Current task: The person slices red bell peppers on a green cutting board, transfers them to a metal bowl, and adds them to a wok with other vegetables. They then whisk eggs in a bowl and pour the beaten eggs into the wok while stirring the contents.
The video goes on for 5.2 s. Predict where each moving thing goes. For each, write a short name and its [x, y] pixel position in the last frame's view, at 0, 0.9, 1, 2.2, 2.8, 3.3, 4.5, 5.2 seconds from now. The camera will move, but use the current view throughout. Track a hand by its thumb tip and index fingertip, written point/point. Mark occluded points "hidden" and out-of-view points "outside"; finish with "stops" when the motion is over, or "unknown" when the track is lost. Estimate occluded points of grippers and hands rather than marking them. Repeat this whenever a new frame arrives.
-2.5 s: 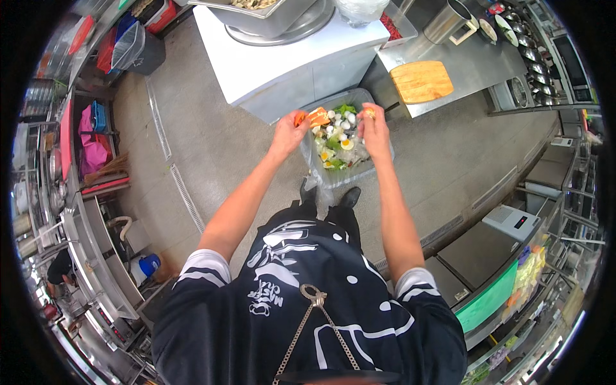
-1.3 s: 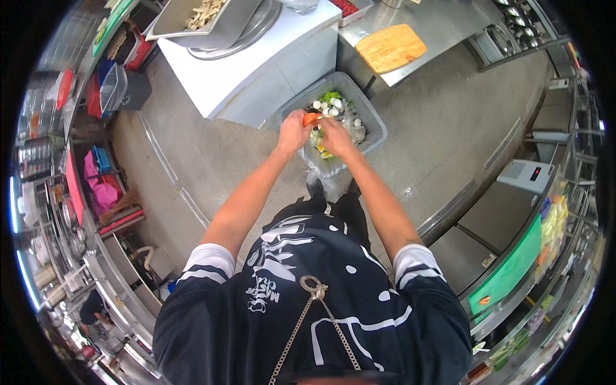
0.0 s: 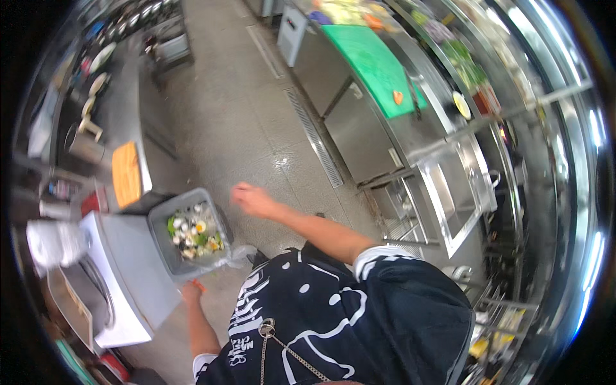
chef's knife with black handle: [412, 93] [426, 84] [427, 83] [435, 92] [432, 85] [435, 84] [428, 79] [429, 82]
red bell pepper piece: [197, 286] [372, 82] [374, 83] [382, 80] stops
left hand: [197, 279]/[193, 282] [366, 81]/[366, 78] [368, 81]/[368, 78] [388, 103]/[390, 103] [388, 102]/[390, 103] [389, 103]/[390, 102] [385, 103]/[387, 101] [383, 101]/[386, 101]
right hand: [243, 206]/[240, 200] [407, 115]/[408, 115] [407, 116]/[408, 116] [397, 148]/[401, 152] [396, 141]/[400, 146] stops

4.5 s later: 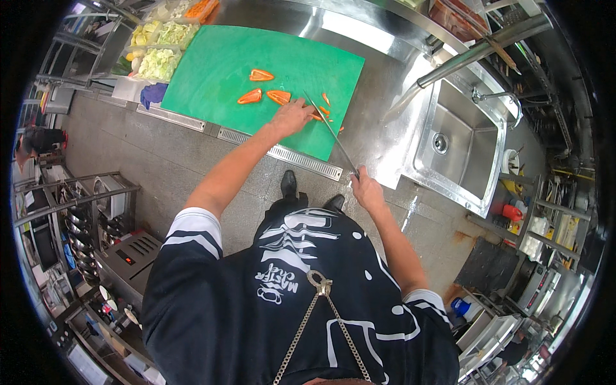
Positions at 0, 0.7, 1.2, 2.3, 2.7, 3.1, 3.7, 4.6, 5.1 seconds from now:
chef's knife with black handle: [334, 138] [340, 148] [338, 152] [327, 135] [327, 140] [331, 145] [327, 141] [327, 144] [332, 122]
right hand: [354, 176]/[363, 174] [355, 178]/[365, 177] [352, 181]/[361, 179] [346, 172]/[356, 170] [346, 176]/[356, 173] [349, 182]/[359, 178] [343, 175]/[354, 174] [347, 185]/[358, 183] [344, 163]/[353, 164]

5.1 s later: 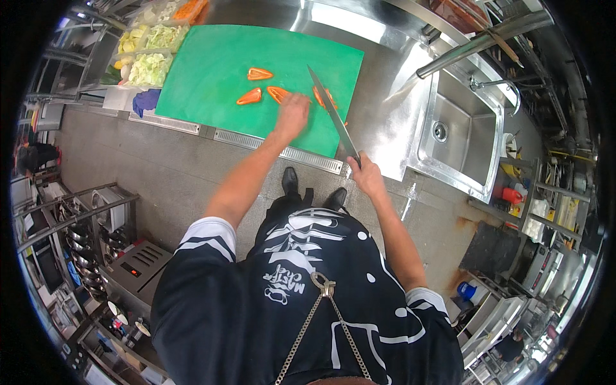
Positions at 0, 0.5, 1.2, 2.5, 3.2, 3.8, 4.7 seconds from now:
chef's knife with black handle: [335, 117] [371, 107] [338, 114] [315, 123] [315, 129] [315, 119] [322, 137]
red bell pepper piece: [277, 94] [277, 94] [277, 94] [294, 105] [292, 106] [290, 106] [286, 106]
left hand: [308, 109]/[310, 103] [346, 132]/[347, 128] [255, 122]/[260, 105] [288, 110]/[292, 100] [289, 111]/[289, 100] [286, 114]/[286, 105] [288, 108]/[287, 102]
right hand: [349, 159]/[359, 159] [386, 150]/[395, 149] [351, 159]/[358, 158] [334, 163]/[346, 164] [332, 164]/[344, 165] [331, 161]/[343, 162] [342, 175]/[353, 175]

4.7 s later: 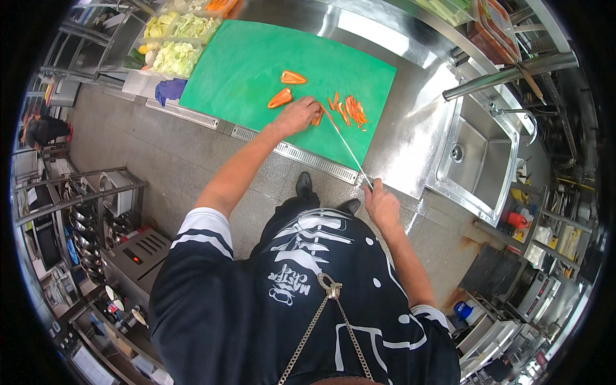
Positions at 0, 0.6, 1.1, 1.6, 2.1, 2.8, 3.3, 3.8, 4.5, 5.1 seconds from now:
chef's knife with black handle: [348, 149] [349, 151] [346, 147] [346, 147] [341, 143] [333, 131] [333, 137] [342, 132] [347, 130] [341, 132]
right hand: [365, 188]/[375, 189] [364, 190]/[375, 189] [359, 182]/[370, 183] [360, 181]/[370, 182] [358, 180]/[369, 182] [350, 171]/[361, 172] [352, 173]/[362, 174] [355, 176]/[366, 176] stops

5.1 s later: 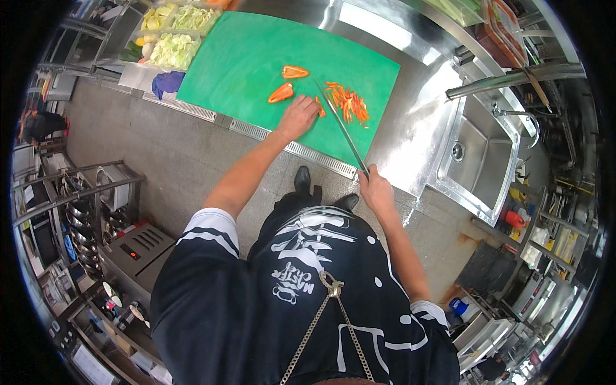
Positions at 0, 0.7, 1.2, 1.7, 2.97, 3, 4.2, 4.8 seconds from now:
chef's knife with black handle: [343, 128] [345, 141] [348, 129] [348, 134] [339, 141] [337, 136] [339, 142] [333, 132]
red bell pepper piece: [281, 92] [281, 92] [281, 92] [311, 106] [310, 104] [310, 104] [309, 106] [311, 111]
left hand: [315, 112]/[318, 108] [317, 115]/[317, 111] [318, 115]/[318, 108] [299, 110]/[312, 103] [304, 110]/[312, 103] [304, 110]/[312, 103] [304, 113]/[308, 107] [307, 117]/[309, 110]

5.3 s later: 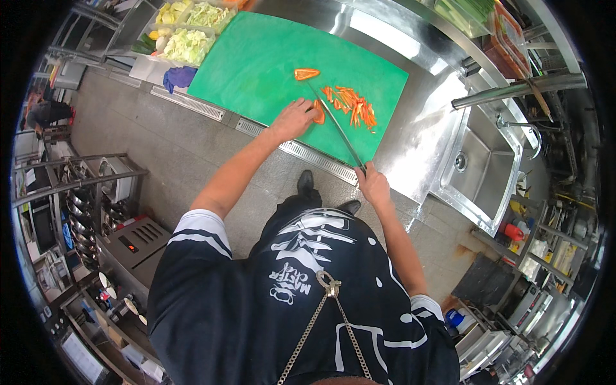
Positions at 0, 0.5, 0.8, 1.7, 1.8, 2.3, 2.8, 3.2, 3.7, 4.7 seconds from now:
chef's knife with black handle: [338, 127] [347, 137] [339, 128] [344, 145] [339, 135] [347, 134] [342, 130] [335, 131] [339, 138] [338, 140]

